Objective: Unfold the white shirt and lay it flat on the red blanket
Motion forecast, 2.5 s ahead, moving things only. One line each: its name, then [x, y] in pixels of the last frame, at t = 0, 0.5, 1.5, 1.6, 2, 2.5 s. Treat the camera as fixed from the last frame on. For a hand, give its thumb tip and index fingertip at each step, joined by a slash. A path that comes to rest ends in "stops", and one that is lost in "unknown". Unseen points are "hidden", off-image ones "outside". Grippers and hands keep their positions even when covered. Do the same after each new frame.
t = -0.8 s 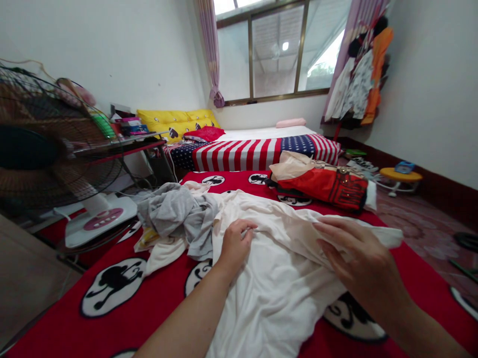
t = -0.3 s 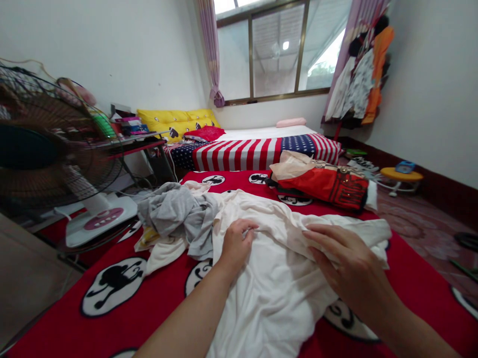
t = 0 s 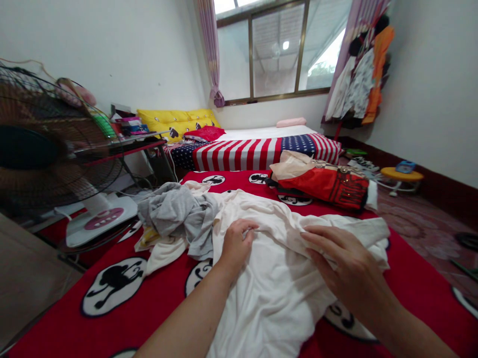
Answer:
left hand: [250, 233]/[260, 228] [251, 233]/[260, 229] [264, 239]/[265, 211] [271, 247]/[275, 218] [273, 249]/[286, 245] [263, 234]/[268, 229]
right hand: [310, 247]/[301, 236] [308, 248]/[298, 237] [289, 273]/[273, 264] [286, 276]/[270, 267] [281, 281]/[267, 278] [319, 252]/[312, 237]

